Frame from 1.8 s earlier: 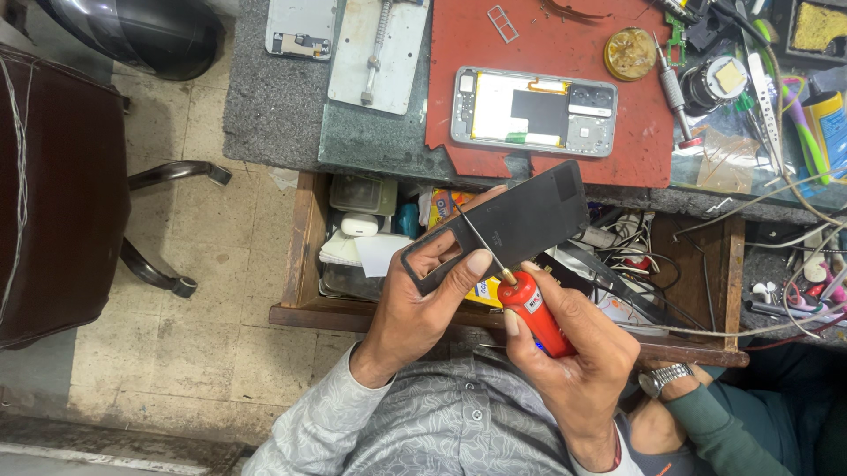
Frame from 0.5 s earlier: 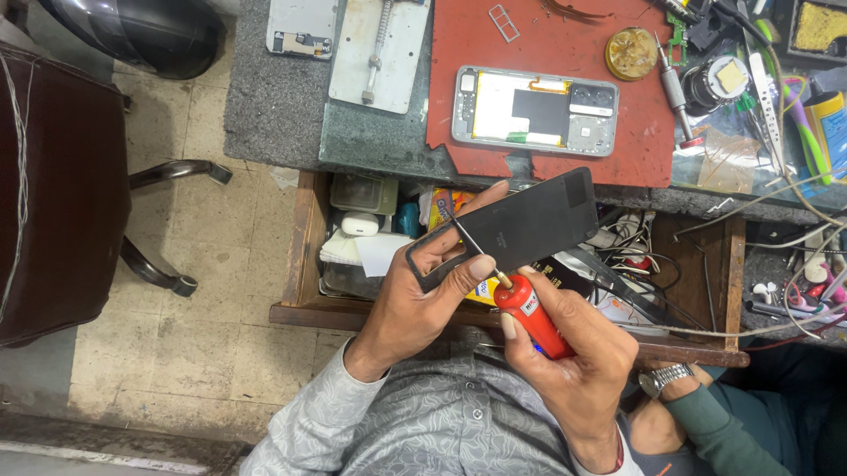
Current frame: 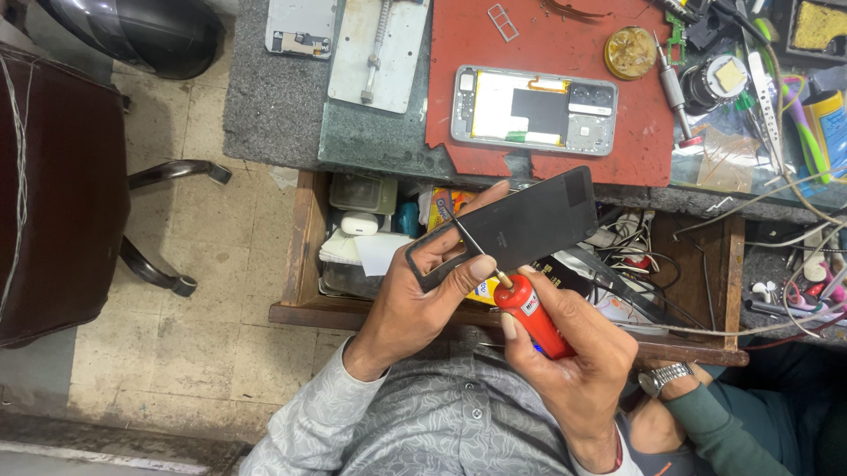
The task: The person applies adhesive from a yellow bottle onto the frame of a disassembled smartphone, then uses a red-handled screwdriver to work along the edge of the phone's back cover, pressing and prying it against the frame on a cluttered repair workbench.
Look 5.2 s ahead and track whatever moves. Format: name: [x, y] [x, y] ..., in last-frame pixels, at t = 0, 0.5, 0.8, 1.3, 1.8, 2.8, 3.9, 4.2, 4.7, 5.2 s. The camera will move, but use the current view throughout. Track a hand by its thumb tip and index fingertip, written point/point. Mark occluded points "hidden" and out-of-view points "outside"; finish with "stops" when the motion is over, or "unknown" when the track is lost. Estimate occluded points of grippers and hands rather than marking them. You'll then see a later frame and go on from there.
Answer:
dark grey phone back cover: [507, 230] [506, 230] [497, 220] [513, 108] [511, 105] [511, 105] [511, 105] [511, 105] [494, 107] [461, 103]
red-handled screwdriver tool: [531, 313] [528, 315] [561, 297] [597, 275] [529, 302] [495, 326] [522, 331] [624, 281] [631, 263] [617, 236]
left hand: [489, 263]/[502, 201] [490, 265]/[504, 204] [482, 242]/[493, 205] [513, 123]/[460, 42] [471, 219]/[473, 208] [105, 229]/[132, 260] [179, 215]/[190, 236] [478, 202]/[482, 131] [505, 153]/[556, 74] [460, 170]/[509, 130]
right hand: [506, 315]/[530, 267] [506, 316]/[530, 268] [554, 304]/[568, 259] [600, 280]/[598, 246] [526, 309]/[521, 267] [490, 336]/[481, 297] [516, 343]/[518, 296] [627, 288]/[622, 258] [630, 267]/[631, 239] [599, 236]/[615, 193]

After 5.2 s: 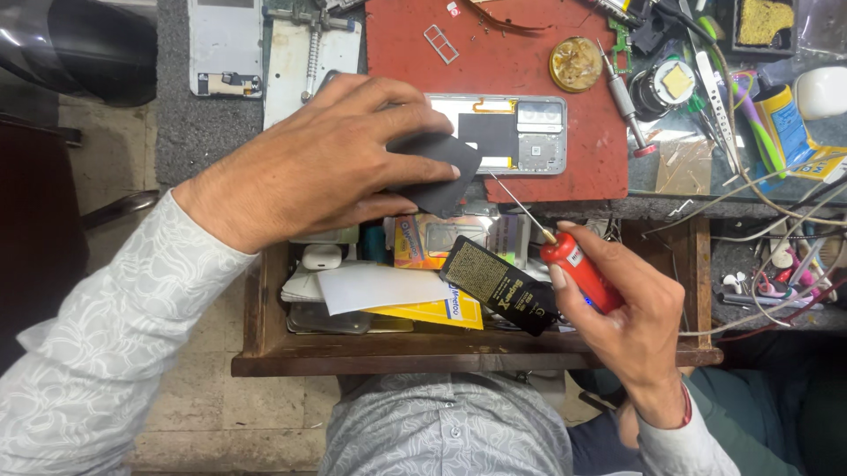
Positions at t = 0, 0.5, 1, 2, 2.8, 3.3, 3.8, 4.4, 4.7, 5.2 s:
dark grey phone back cover: [404, 143] [392, 130] stops
red-handled screwdriver tool: [577, 268] [567, 258] [558, 264] [549, 267] [547, 271] [549, 272] [545, 263] [541, 265] stops
left hand: [406, 219]/[452, 174] [382, 193]/[450, 169] [387, 205]/[451, 168] [383, 208]/[451, 171] [373, 212]/[449, 156] [378, 213]/[450, 157] [379, 205]/[447, 158] [383, 201]/[446, 157] stops
right hand: [559, 269]/[571, 224] [548, 260]/[559, 214] [541, 268]/[549, 221] [529, 269]/[540, 225] [527, 275]/[538, 229] [528, 275]/[539, 227] [526, 267]/[535, 219] [523, 272]/[531, 224] stops

